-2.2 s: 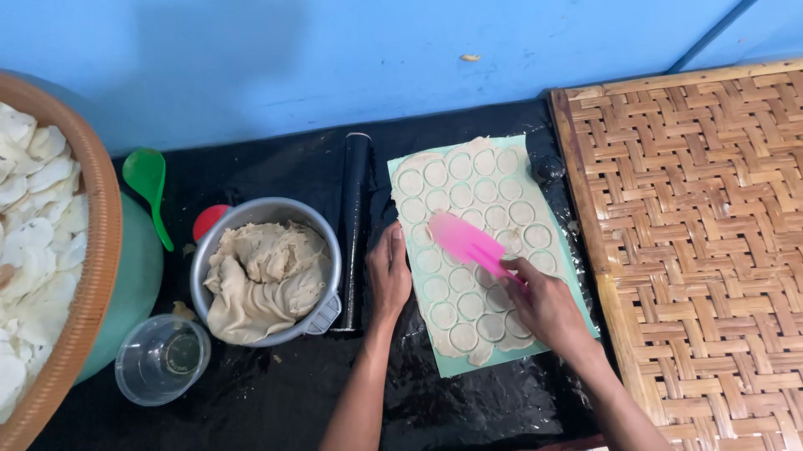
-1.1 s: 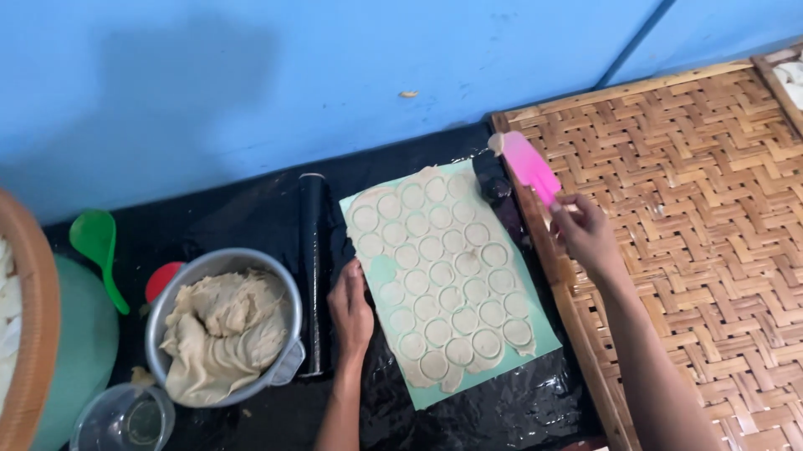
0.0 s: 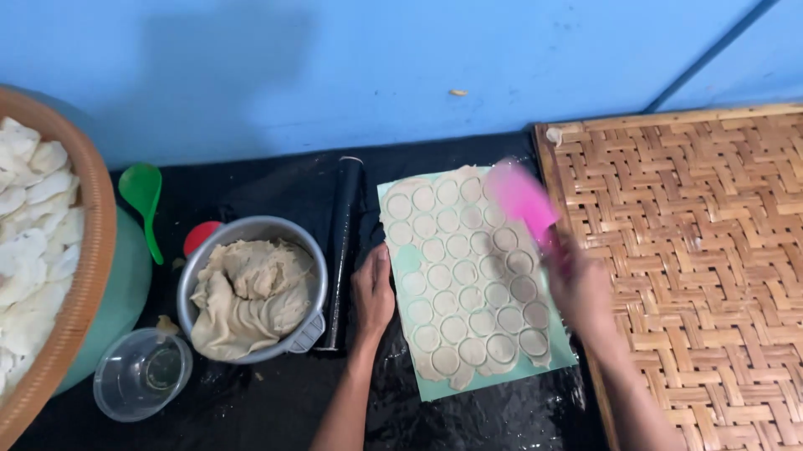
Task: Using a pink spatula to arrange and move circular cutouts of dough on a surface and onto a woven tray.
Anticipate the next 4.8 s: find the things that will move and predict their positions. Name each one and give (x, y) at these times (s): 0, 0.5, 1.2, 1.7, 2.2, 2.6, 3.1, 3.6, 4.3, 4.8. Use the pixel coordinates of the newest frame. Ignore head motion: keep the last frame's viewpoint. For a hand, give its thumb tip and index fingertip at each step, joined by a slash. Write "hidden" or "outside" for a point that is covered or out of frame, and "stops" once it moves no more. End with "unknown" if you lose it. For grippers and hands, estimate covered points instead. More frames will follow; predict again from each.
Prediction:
pink spatula: (527, 204) (481, 257) (476, 263) (472, 263) (461, 241) (399, 238) (442, 206) (435, 212) (411, 221) (486, 186)
left hand: (381, 253)/(389, 245) (382, 252)/(390, 244) (383, 254)/(391, 244) (391, 261)/(394, 246) (389, 258)/(389, 247) (389, 256)/(393, 246) (390, 257)/(391, 245) (392, 257)/(392, 246) (393, 259)/(395, 245) (393, 265)/(395, 251)
right hand: (548, 254)/(554, 232) (507, 298)/(512, 282) (505, 300)/(509, 284) (503, 303)/(499, 300) (472, 288)/(493, 280) (432, 268)/(437, 259) (460, 251)/(456, 244) (454, 250)/(460, 241) (448, 260)/(450, 241) (493, 227)/(496, 225)

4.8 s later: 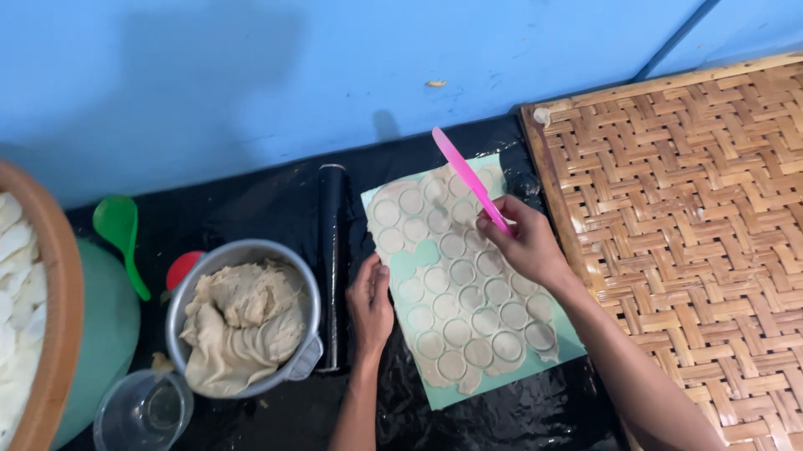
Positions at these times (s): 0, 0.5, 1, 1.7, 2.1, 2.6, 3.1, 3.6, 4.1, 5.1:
pink spatula: (470, 179) (397, 209) (404, 208) (465, 165) (525, 113) (516, 109) (510, 116) (482, 206) (457, 242) (447, 240)
round dough cutout: hidden (405, 251) (408, 258) hidden hidden hidden hidden (534, 128) stops
left hand: (383, 269)/(384, 255) (401, 265)/(393, 246) (398, 266)/(392, 263) (398, 272)/(391, 249) (395, 275)/(389, 252) (398, 275)/(391, 252) (392, 276)/(379, 249) (375, 269)/(345, 237) (383, 271)/(356, 241) (384, 272)/(359, 241)
right hand: (481, 222)/(485, 219) (411, 252)/(411, 249) (418, 249)/(418, 244) (492, 208)/(501, 197) (552, 150)/(558, 134) (550, 137)/(551, 112) (547, 141)/(547, 111) (521, 238)/(525, 229) (486, 273)/(495, 261) (480, 269)/(482, 267)

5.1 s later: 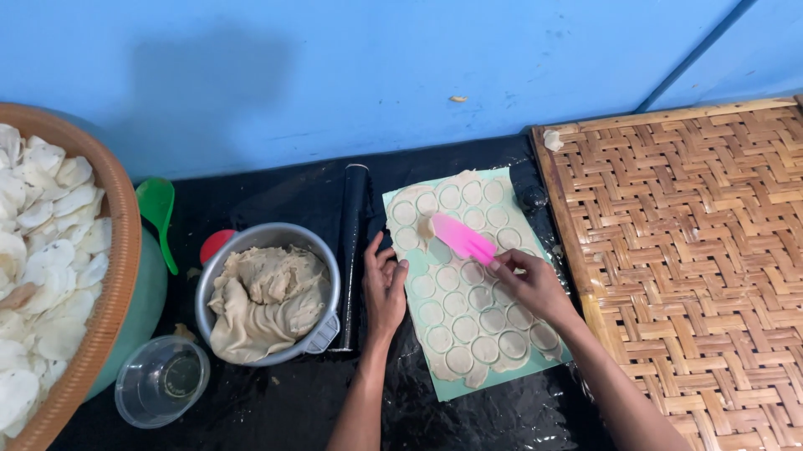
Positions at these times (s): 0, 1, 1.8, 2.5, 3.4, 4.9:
pink spatula: (463, 239) (462, 255) (457, 256) (478, 259) (469, 259) (604, 163)
round dough cutout: (424, 227) (422, 248) (424, 245) (430, 244) (429, 244) (585, 141)
left hand: (404, 263)/(382, 233) (393, 264)/(377, 237) (395, 262)/(377, 235) (395, 263)/(378, 235) (395, 264)/(378, 237) (408, 262)/(397, 241)
right hand: (493, 268)/(494, 267) (499, 276)/(495, 279) (482, 286)/(491, 276) (505, 295)/(511, 281) (492, 293)/(501, 284) (614, 193)/(621, 193)

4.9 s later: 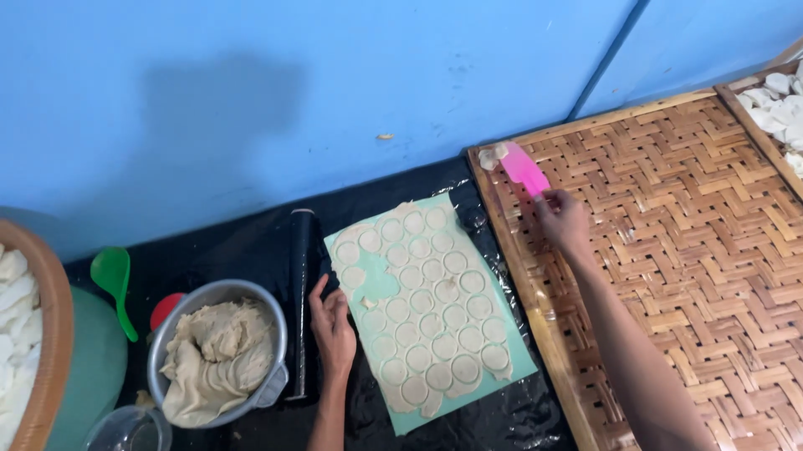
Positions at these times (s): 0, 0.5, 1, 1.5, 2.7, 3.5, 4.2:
pink spatula: (524, 169) (524, 163) (501, 185) (475, 203) (439, 257) (438, 260) (427, 259)
left hand: (341, 298)/(328, 278) (336, 302)/(320, 284) (324, 303)/(309, 281) (378, 307)/(360, 277) (339, 299)/(325, 271) stops
right hand: (538, 197)/(546, 195) (532, 190)/(549, 185) (521, 217)/(528, 207) (486, 233)/(498, 226) (462, 290)/(471, 276) (460, 293)/(467, 279) (454, 285)/(456, 287)

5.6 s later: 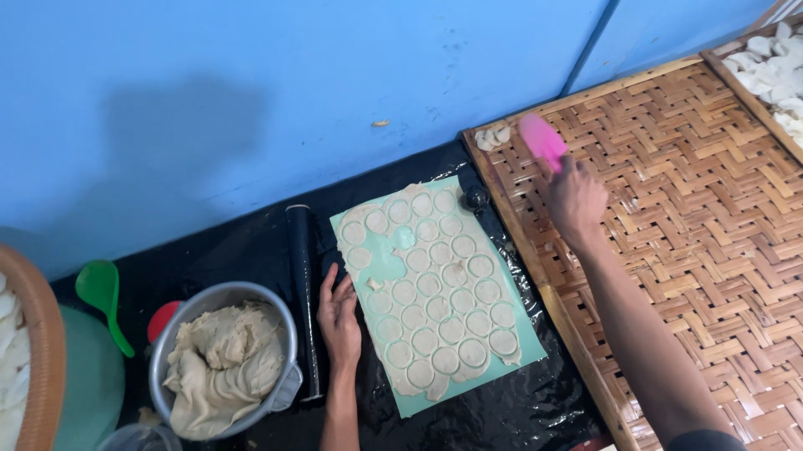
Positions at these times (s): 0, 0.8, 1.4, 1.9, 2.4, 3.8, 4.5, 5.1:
pink spatula: (543, 140) (406, 254) (395, 262) (459, 210) (545, 143) (403, 239) (391, 237) (427, 218)
round dough cutout: (359, 258) (359, 258) (360, 257) (427, 193) (517, 123) (507, 131) stops
round dough cutout: (354, 233) (354, 233) (354, 233) (354, 233) (354, 233) (354, 233) (353, 230) (395, 206)
right hand: (551, 174)/(566, 162) (436, 285)/(439, 269) (430, 288)/(429, 274) (484, 244)/(483, 242) (553, 171)/(562, 169) (432, 272)/(435, 253) (418, 265)/(423, 249) (463, 253)/(457, 248)

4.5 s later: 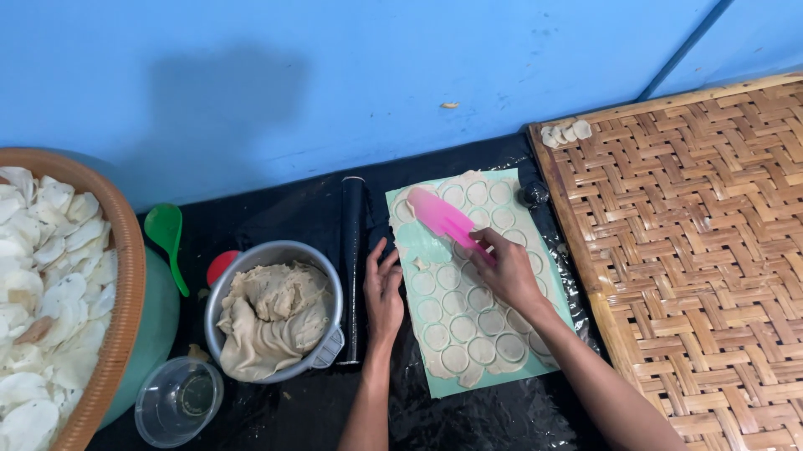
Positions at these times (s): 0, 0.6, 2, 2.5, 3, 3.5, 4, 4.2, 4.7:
pink spatula: (444, 219) (482, 206) (641, 136) (492, 221) (472, 216) (464, 218) (549, 173) (613, 152) (629, 142)
round dough cutout: (405, 207) (451, 190) (593, 124) stops
round dough cutout: (428, 203) (428, 203) (428, 203) (428, 203) (428, 203) (427, 202) (512, 151) (588, 128) (599, 120)
right hand: (468, 251)/(473, 236) (514, 246)/(508, 241) (645, 175)/(660, 163) (520, 259)/(526, 243) (495, 249)/(500, 237) (487, 249)/(494, 237) (564, 215)/(563, 210) (620, 188)/(629, 184) (634, 171)/(640, 173)

